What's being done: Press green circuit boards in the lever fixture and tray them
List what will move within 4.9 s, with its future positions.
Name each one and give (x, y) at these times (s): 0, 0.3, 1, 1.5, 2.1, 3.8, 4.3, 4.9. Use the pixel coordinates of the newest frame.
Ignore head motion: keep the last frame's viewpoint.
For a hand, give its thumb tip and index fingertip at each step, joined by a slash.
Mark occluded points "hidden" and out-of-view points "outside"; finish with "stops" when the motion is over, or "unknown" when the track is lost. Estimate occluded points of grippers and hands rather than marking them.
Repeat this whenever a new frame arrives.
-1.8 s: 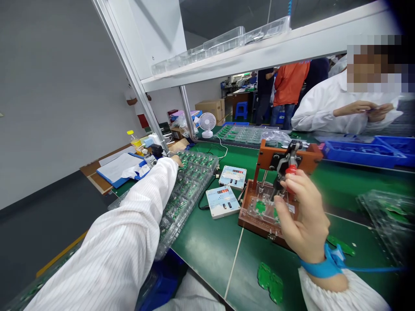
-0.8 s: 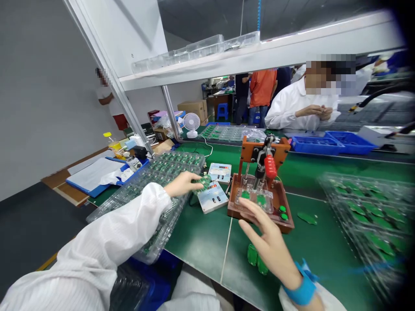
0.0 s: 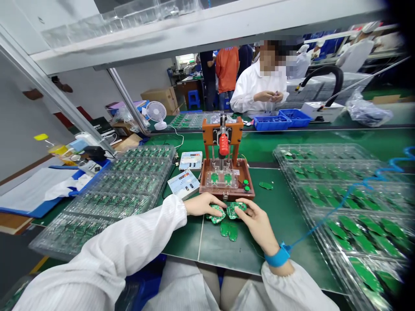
red-handled fixture lever: (224, 144) (224, 144) (224, 144) (224, 144) (225, 92) (222, 97) stops
green circuit board: (228, 178) (228, 178) (228, 178) (228, 178) (228, 178) (330, 151) (321, 149) hidden
bunch of green circuit boards: (235, 209) (237, 213) (240, 224) stops
left hand: (222, 217)/(228, 210) (215, 212)/(220, 212) (229, 243)/(231, 226) (217, 226)/(221, 216) (214, 225)/(220, 221) unknown
right hand: (235, 209)/(235, 202) (248, 221)/(241, 216) (246, 249)/(239, 238) (239, 178)/(236, 161) (223, 67)/(217, 74) (324, 152)/(321, 151) (316, 145)/(318, 144) (306, 173)/(299, 171)

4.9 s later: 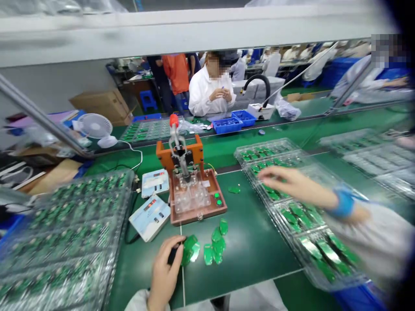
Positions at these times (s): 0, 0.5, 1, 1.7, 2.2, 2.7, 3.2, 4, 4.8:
red-handled fixture lever: (174, 120) (174, 120) (174, 120) (174, 120) (174, 120) (174, 120) (174, 120) (173, 120) (163, 171)
bunch of green circuit boards: (190, 250) (190, 250) (193, 255) (192, 261) stops
green circuit board: hidden (222, 227) (223, 226) (201, 198) (198, 200) stops
green circuit board: hidden hidden hidden (182, 251) (177, 247) (176, 215) (178, 213) (176, 217) (169, 215)
left hand: (180, 246)/(183, 242) (179, 259)/(186, 255) (187, 251)/(195, 245) (190, 247)/(195, 239) (185, 247)/(191, 241) (185, 211)/(186, 204) (184, 207)/(187, 200) (184, 208)/(187, 206) (178, 228)/(183, 226)
right hand: (262, 180)/(257, 177) (223, 233)/(222, 225) (223, 233)/(221, 226) (200, 203)/(198, 197) (199, 203)/(196, 200) (201, 205)/(198, 201) (206, 156)/(204, 145) (166, 107)/(165, 121) (174, 173)/(144, 160)

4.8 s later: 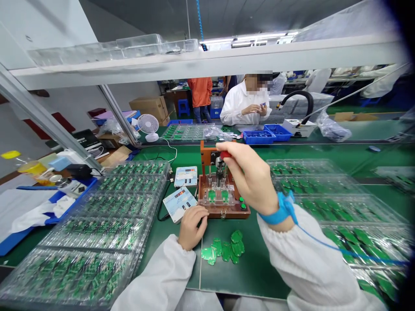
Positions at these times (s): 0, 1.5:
red-handled fixture lever: (225, 155) (222, 168)
left hand: (205, 217)/(210, 216) (187, 207)/(191, 183)
right hand: (228, 160)/(212, 147) (219, 189)/(217, 178)

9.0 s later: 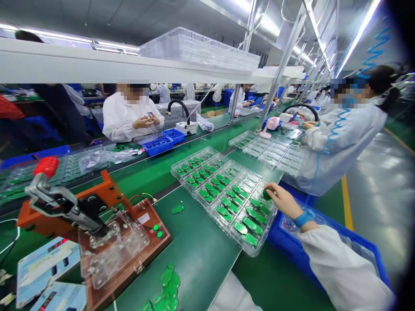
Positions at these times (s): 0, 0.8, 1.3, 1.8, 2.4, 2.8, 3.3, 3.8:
green circuit board: hidden hidden (166, 279) (170, 279) (143, 247) (134, 250) (129, 251) (129, 251)
green circuit board: hidden hidden outside outside outside outside (82, 296) (73, 308)
right hand: (264, 190)/(263, 190) (255, 194)/(260, 195) (177, 290)/(174, 284) (168, 286)/(166, 275) (145, 254)/(141, 246) (136, 254)/(132, 251) (139, 233)/(136, 233) unknown

